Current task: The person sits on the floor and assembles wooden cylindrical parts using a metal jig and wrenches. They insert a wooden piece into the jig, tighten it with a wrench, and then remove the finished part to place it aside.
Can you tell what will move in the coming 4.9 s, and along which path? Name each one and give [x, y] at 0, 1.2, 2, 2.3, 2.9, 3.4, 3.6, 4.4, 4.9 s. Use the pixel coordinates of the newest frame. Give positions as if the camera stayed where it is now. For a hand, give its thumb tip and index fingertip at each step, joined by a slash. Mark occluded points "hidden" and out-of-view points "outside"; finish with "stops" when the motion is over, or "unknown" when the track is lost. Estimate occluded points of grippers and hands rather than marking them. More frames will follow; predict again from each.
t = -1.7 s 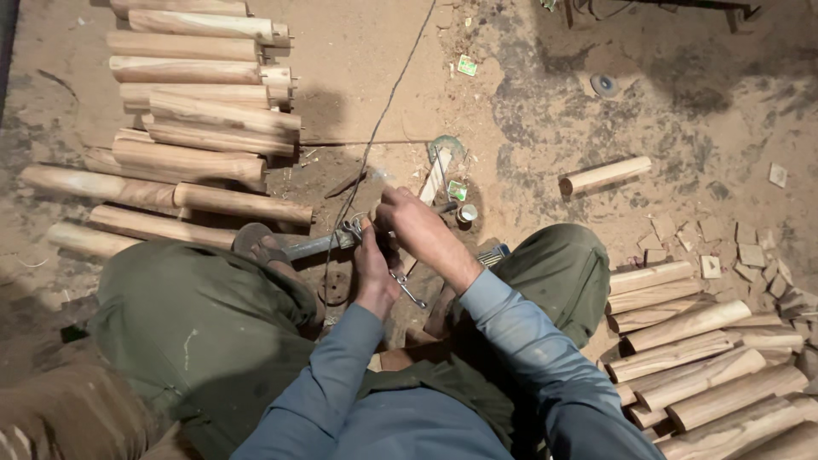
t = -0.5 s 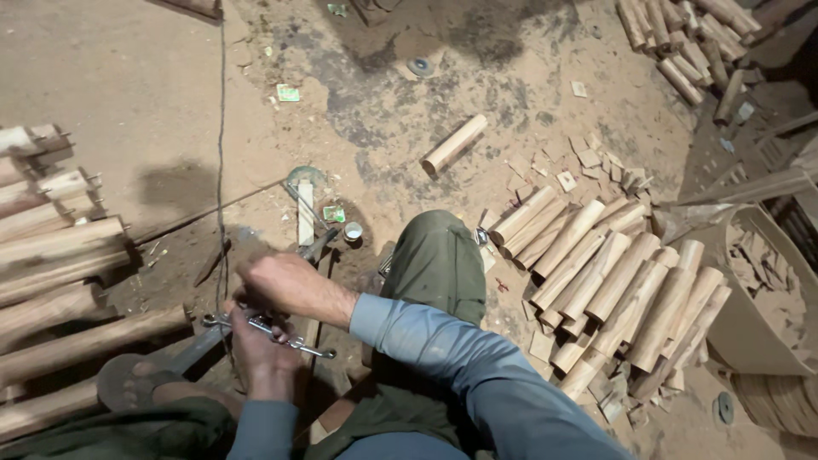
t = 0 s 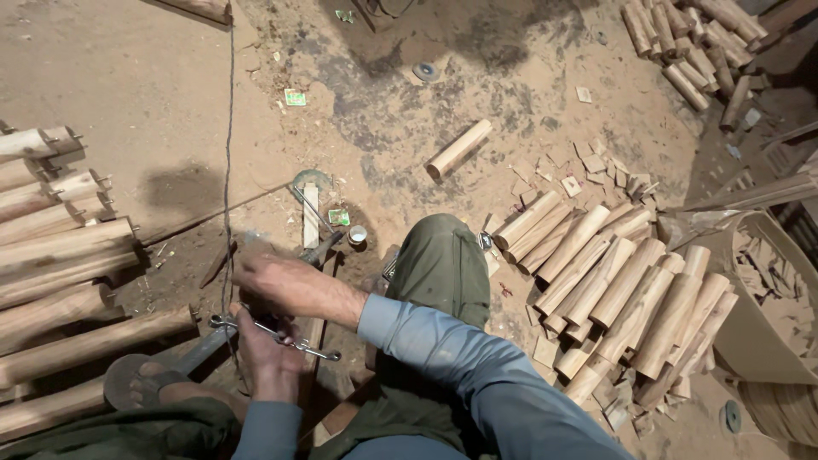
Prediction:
long steel ring spanner: [276, 336] [276, 337] [278, 338] [282, 337] [282, 341] [284, 343] [284, 346] [188, 295] [201, 271]
wooden cylinder with bolt: hidden hidden hidden hidden hidden hidden hidden [245, 292] [227, 274]
metal clamp screw handle: [312, 210] [312, 210] [312, 210] [312, 210] [312, 210] [312, 210] [312, 210] [312, 210] [298, 219]
left hand: [233, 306]/[265, 295] [232, 307]/[262, 297] [239, 310]/[264, 297] [238, 309]/[265, 294] [240, 312]/[265, 300] [239, 315]/[268, 303] [236, 318]/[264, 299] [197, 269]/[217, 293] [208, 254]/[212, 267]
right hand: [253, 299]/[251, 285] [249, 298]/[249, 287] [251, 300]/[244, 289] [255, 297]/[245, 287] [259, 305]/[246, 293] [255, 305]/[253, 299] [264, 321]/[253, 313] [331, 184]/[332, 186] [279, 186]/[287, 198]

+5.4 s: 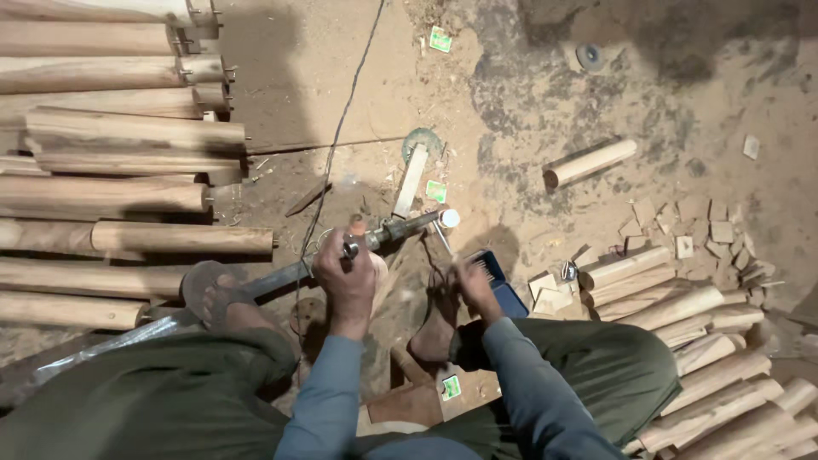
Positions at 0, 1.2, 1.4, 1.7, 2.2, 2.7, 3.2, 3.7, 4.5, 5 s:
long steel ring spanner: [349, 249] [351, 260] [346, 258] [347, 257] [331, 249] [364, 296] [376, 283] [364, 283] [352, 308] hidden
wooden cylinder with bolt: [369, 271] [372, 276] [367, 273] [368, 274] [380, 286] [303, 260] outside outside hidden hidden
plain wooden cylinder: [591, 165] [591, 165] [591, 165] [591, 165] [591, 165] [591, 165] [591, 165] [591, 165] [591, 165] [582, 182]
metal clamp screw handle: [444, 240] [433, 233] [427, 234] [430, 207] [438, 252] stops
left hand: [356, 234]/[352, 242] [356, 241]/[351, 252] [358, 239]/[354, 254] [358, 232]/[353, 248] [344, 238]/[356, 252] [340, 269]/[353, 275] [367, 251]/[376, 254] [358, 264]/[366, 267] [366, 306]/[364, 330] unknown
right hand: [455, 250]/[455, 254] [443, 224]/[444, 231] [422, 209]/[426, 207] [426, 183]/[427, 184] [405, 303]/[412, 259] [307, 247]/[308, 194] [105, 53]/[132, 10] [565, 230]/[575, 224] [533, 295]/[536, 293] [533, 204]/[535, 193]

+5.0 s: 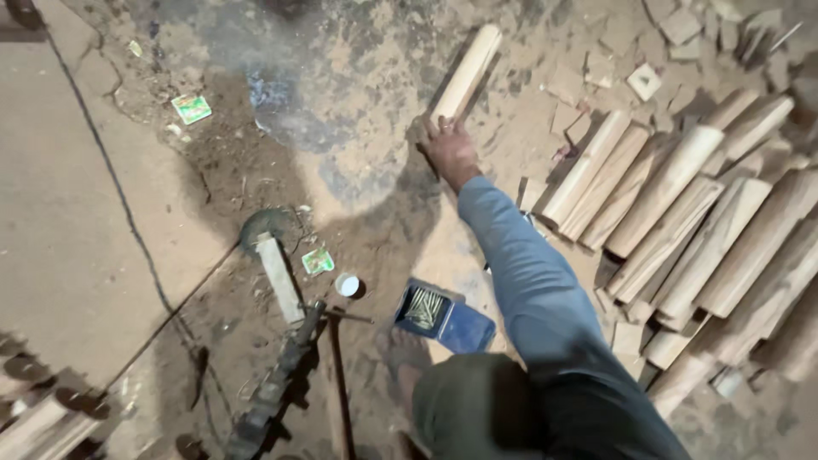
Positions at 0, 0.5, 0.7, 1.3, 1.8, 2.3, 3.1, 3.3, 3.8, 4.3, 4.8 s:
plain wooden cylinder: [465, 77] [471, 120] [445, 222] outside outside outside outside outside outside outside hidden
metal clamp screw handle: [346, 317] [346, 317] [346, 317] [346, 317] hidden hidden [336, 322] [325, 336] [306, 287] [302, 327] [351, 318]
right hand: [428, 150]/[422, 134] [435, 194]/[425, 183] [435, 227]/[430, 202] outside outside outside [318, 341]/[313, 305] [310, 354]/[317, 317] [335, 324]/[333, 305] [277, 327]/[277, 302] [360, 341]/[353, 327]

